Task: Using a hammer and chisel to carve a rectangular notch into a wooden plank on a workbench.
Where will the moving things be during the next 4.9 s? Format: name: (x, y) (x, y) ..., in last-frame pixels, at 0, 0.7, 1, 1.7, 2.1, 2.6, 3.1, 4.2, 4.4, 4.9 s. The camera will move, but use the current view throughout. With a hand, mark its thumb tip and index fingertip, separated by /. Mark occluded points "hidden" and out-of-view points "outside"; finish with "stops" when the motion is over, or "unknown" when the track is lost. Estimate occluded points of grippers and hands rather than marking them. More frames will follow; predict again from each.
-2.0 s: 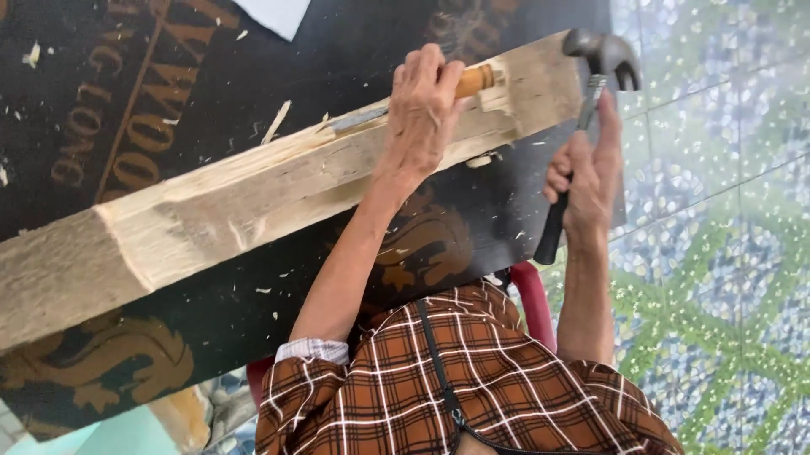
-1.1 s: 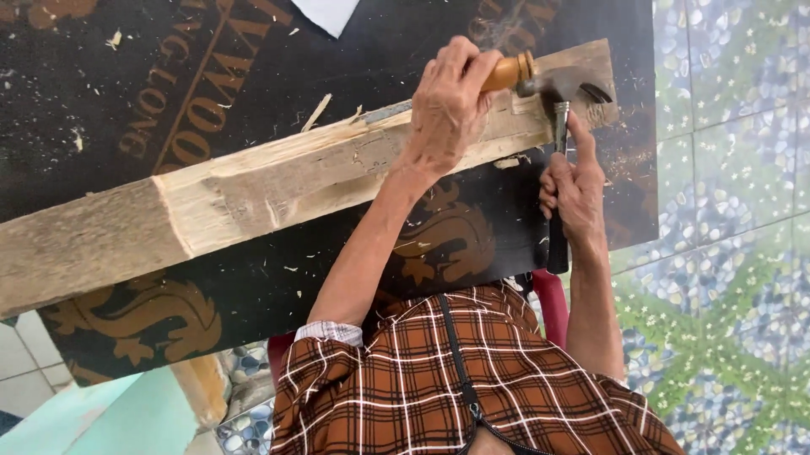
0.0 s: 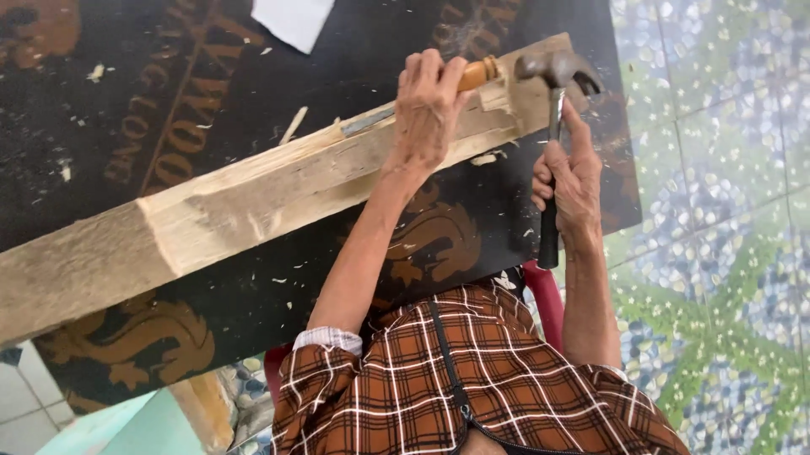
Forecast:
claw hammer with black grip: (554, 133) (572, 115) (560, 118) (547, 120) (538, 126) (555, 124) (553, 124) (558, 102) (554, 99) (590, 84)
chisel with wooden handle: (421, 99) (421, 103) (416, 102) (413, 102) (415, 102) (441, 114) (420, 87) (416, 95) stops
left hand: (468, 92)/(457, 67) (468, 100)/(456, 78) (468, 98)/(452, 79) (459, 96)/(445, 85) (440, 85)/(445, 84) (486, 107)/(486, 84) (463, 66)/(447, 50) (466, 81)/(445, 69) stops
right hand: (548, 141)/(564, 101) (566, 118)/(580, 79) (553, 126)/(568, 82) (540, 127)/(551, 87) (532, 136)/(541, 95) (550, 130)/(563, 91) (549, 130)/(563, 93) (556, 107)/(547, 71) (550, 117)/(540, 71) (584, 82)/(601, 39)

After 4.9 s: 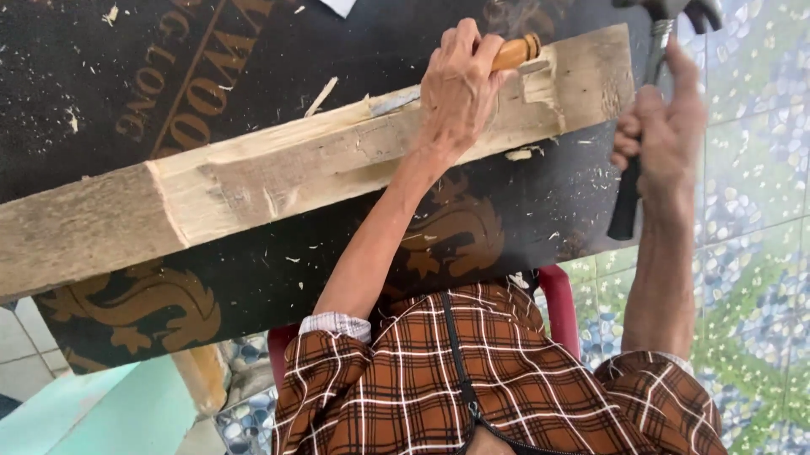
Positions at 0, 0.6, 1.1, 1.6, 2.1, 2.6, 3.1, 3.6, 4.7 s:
claw hammer with black grip: (651, 86) (613, 98) (597, 120) (581, 121) (595, 120) (591, 127) (579, 134) (580, 133) (582, 122)
chisel with wooden handle: (456, 77) (452, 78) (451, 78) (451, 78) (447, 84) (446, 87) (442, 88) stops
left hand: (508, 72)/(494, 49) (499, 75)/(489, 52) (500, 81)/(487, 56) (496, 82)/(484, 56) (489, 88)/(480, 61) (487, 84)/(478, 64) (463, 79)/(475, 68) (472, 82)/(474, 72) (459, 79)/(469, 68)
right hand: (645, 83)/(672, 36) (611, 102)/(621, 53) (594, 129)/(596, 80) (577, 131)/(580, 79) (585, 124)/(603, 79) (586, 136)/(599, 91) (576, 147)/(582, 97) (568, 144)/(577, 107) (574, 134)/(595, 89)

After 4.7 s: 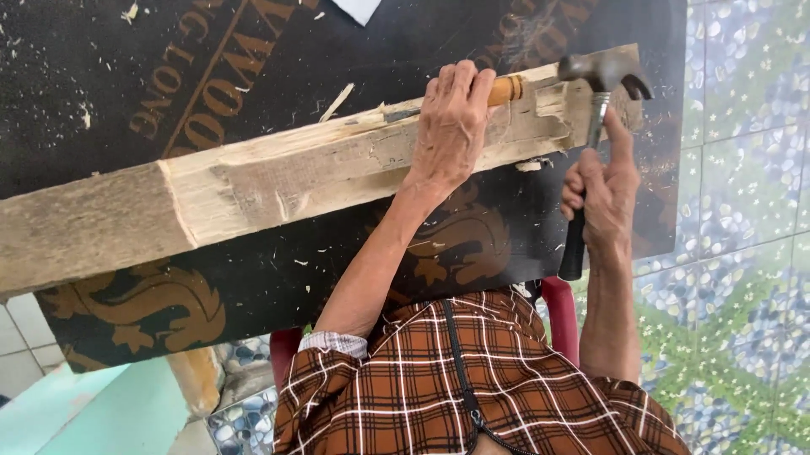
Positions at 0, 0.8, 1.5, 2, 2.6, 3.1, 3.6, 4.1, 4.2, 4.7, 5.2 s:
claw hammer with black grip: (594, 139) (598, 148) (600, 147) (600, 146) (602, 147) (601, 146) (601, 146) (602, 146) (601, 146) (601, 146) (634, 145)
chisel with wooden handle: (453, 101) (438, 88) (355, 104) (322, 126) (309, 111) (329, 95) (485, 106) (477, 101) (476, 100) (472, 101) (465, 97)
left hand: (474, 92)/(485, 82) (490, 78)/(486, 49) (422, 81)/(405, 75) (366, 115)/(360, 104) (348, 82)/(337, 84) (404, 60)/(369, 44) (554, 124)/(557, 81) (542, 99)/(549, 66) (542, 99)/(547, 66) (532, 101)/(541, 70) (523, 102)/(518, 77)
right hand: (586, 150)/(608, 107) (590, 157)/(614, 112) (592, 152)/(615, 111) (593, 151)/(617, 112) (595, 150)/(616, 112) (596, 151)/(615, 112) (596, 150)/(616, 113) (595, 151)/(616, 114) (595, 152)/(616, 113) (594, 152)/(616, 113) (630, 152)/(652, 113)

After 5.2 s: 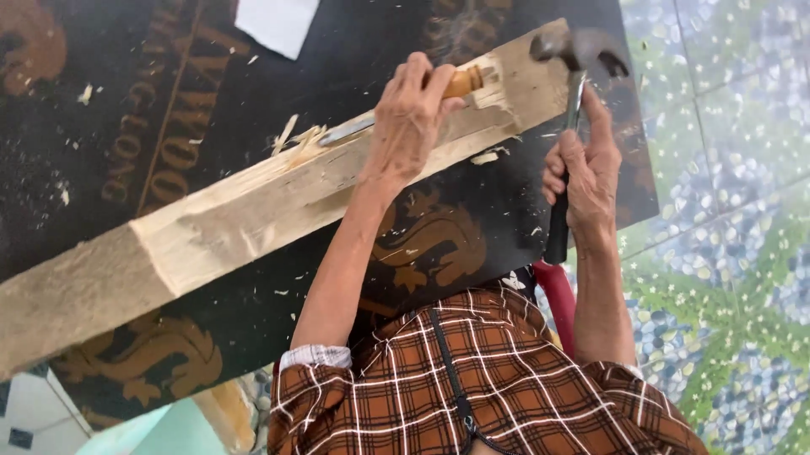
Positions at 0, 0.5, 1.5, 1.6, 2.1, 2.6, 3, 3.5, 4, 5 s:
claw hammer with black grip: (571, 121) (549, 129) (524, 139) stops
chisel with wooden handle: (402, 109) (396, 109) (395, 112) (402, 109) (263, 135) (276, 141) (258, 148) (248, 149) (270, 156) (208, 132)
left hand: (460, 101)/(447, 80) (454, 100)/(442, 67) (452, 100)/(439, 78) (463, 97)/(449, 64) (342, 120)/(296, 107) (317, 121)/(306, 122) (298, 123)/(287, 127) (304, 116)/(278, 113) (314, 138)/(305, 129) (229, 92)/(178, 85)
right hand: (566, 129)/(583, 87) (544, 141)/(556, 94) (519, 149)/(529, 104) stops

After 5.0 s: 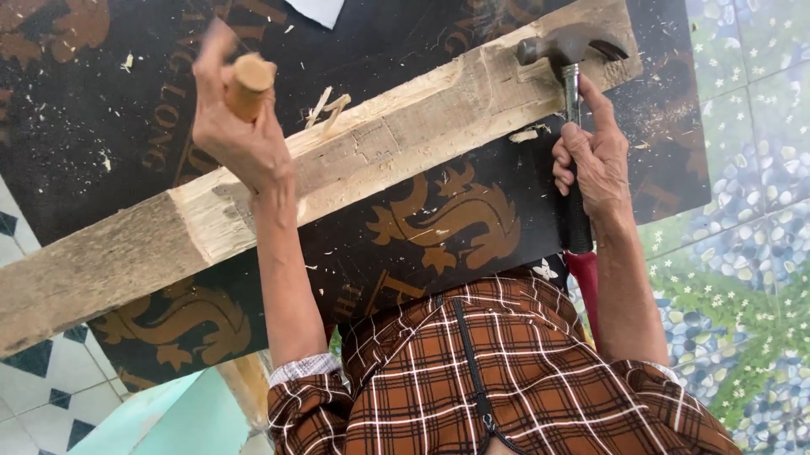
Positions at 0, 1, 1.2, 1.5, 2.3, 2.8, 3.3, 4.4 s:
chisel with wooden handle: (246, 99) (451, 89) (455, 73) (450, 78) (462, 85) (462, 86) (460, 84) (453, 70)
left hand: (267, 59)/(218, 47) (531, 90)/(509, 46) (518, 54)/(505, 21) (510, 59)/(506, 23) (530, 83)/(526, 31) (532, 87)/(528, 26) (502, 68)/(522, 42) (486, 47)/(496, 4)

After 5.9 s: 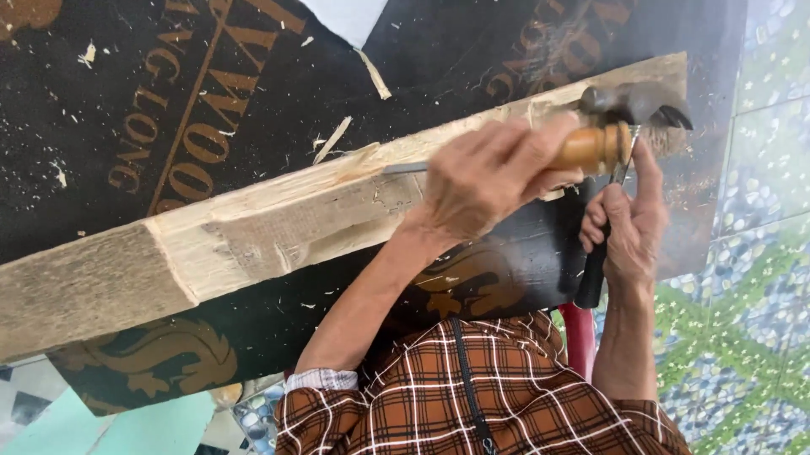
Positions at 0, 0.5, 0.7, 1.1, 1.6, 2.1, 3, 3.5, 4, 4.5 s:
claw hammer with black grip: (619, 174) (620, 173) (619, 171) (622, 172) (623, 172) outside (598, 169) (508, 188) (511, 189) (505, 187)
chisel with wooden handle: (509, 157) (380, 91) (374, 98) (363, 120) (376, 133) (420, 157) (429, 206) (430, 207) (435, 249) (285, 229)
left hand: (573, 173)/(567, 125) (374, 100)/(399, 63) (364, 108)/(395, 65) (348, 139)/(380, 80) (387, 153)/(389, 98) (448, 176)/(426, 145) (454, 220)/(441, 184) (462, 233)/(461, 194) (467, 273)/(479, 256) (303, 254)/(299, 205)
right hand: (610, 185)/(639, 139) (612, 184)/(641, 142) (612, 184)/(640, 140) (614, 184)/(641, 137) (614, 184)/(642, 136) outside (587, 186)/(614, 130) (501, 202)/(503, 145) (499, 195)/(509, 143) (495, 196)/(512, 144)

